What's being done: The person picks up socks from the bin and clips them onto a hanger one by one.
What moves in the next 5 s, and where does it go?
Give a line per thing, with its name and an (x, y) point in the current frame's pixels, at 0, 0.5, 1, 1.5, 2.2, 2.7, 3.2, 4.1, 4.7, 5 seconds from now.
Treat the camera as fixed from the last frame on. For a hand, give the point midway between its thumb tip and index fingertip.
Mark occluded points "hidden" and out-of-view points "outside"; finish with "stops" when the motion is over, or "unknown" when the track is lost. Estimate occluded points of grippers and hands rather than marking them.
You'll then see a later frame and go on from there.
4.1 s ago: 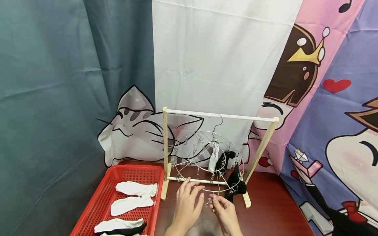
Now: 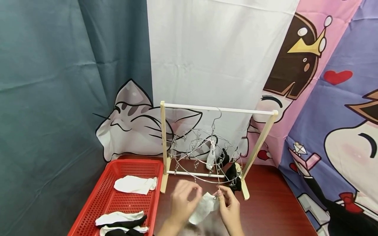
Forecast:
white sock: (203, 208) (225, 212) (233, 191) (237, 186) stops
white sock: (133, 185) (133, 185) (133, 185) (133, 185) (133, 185) (133, 185) (133, 185) (129, 186) (151, 186) (179, 208)
left hand: (194, 186) (179, 171) (187, 180) (189, 184) (190, 184) (187, 181) (143, 168) (136, 181) (153, 174) (186, 198)
right hand: (213, 190) (229, 188) (227, 189) (217, 190) (214, 189) stops

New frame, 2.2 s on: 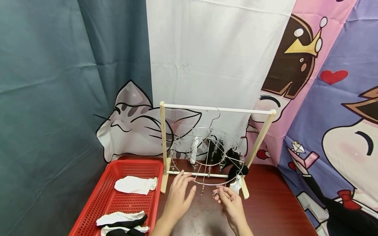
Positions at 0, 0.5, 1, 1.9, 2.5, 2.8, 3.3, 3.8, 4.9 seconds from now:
white sock: (134, 186) (134, 186) (134, 186) (130, 185) (151, 185) (180, 206) (197, 212) (198, 211) (231, 201)
left hand: (190, 184) (187, 180) (143, 168) (137, 181) (153, 174) (186, 197) (205, 198) (205, 197) (185, 177)
right hand: (213, 188) (215, 190) (215, 192) (214, 191) (215, 191) (213, 190) (213, 190) (212, 190) (233, 188)

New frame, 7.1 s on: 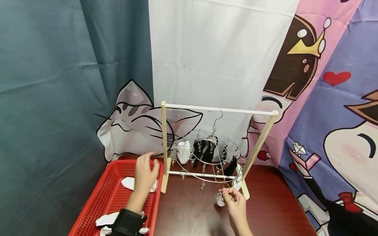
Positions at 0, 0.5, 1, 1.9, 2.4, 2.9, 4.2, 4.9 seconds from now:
white sock: (138, 184) (137, 185) (147, 179) (196, 214) (207, 209) (207, 212) (228, 190) (243, 189)
left hand: (152, 159) (149, 191) (142, 174) (194, 201) (206, 202) (204, 196) (190, 181) (197, 182)

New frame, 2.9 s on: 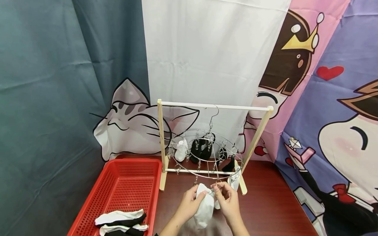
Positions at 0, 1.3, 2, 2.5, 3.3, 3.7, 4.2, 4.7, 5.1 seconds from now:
white sock: (204, 206) (223, 184) (237, 182) stops
white sock: (119, 216) (119, 216) (119, 216) (119, 216) (119, 216) (119, 216) (126, 214) (148, 201) (169, 190)
left hand: (201, 192) (187, 177) (195, 179) (196, 179) (192, 178) (167, 167) (133, 209) unknown
right hand: (209, 187) (219, 185) (219, 187) (216, 181) (211, 186) (212, 186) (212, 186) (212, 186) (209, 186)

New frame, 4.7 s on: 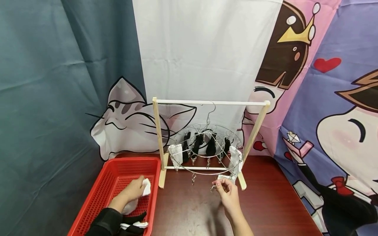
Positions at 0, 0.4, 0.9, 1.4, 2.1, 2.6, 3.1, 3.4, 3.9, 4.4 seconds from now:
white sock: (145, 200) (165, 188) (200, 207) (200, 206) (215, 200) (229, 196) (232, 188) (233, 177) stops
right hand: (210, 183) (207, 183) (205, 184) (203, 184) (215, 180) (228, 175) (233, 174) (218, 178) (215, 176) (212, 181)

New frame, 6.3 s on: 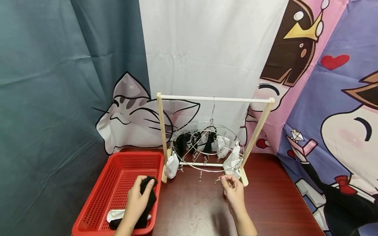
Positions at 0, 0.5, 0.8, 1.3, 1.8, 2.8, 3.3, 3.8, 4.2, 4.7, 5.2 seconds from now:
black sock: (146, 197) (201, 209) (202, 193) (205, 195) (210, 192) (231, 187) (237, 174) stops
left hand: (148, 181) (195, 189) (200, 185) (206, 183) (196, 177) (188, 169) (195, 173) (193, 172) (192, 172) (190, 170) (155, 182)
right hand: (217, 178) (212, 179) (210, 180) (211, 180) (212, 177) (233, 175) (220, 178) (223, 174) (217, 177) (217, 179) (216, 180)

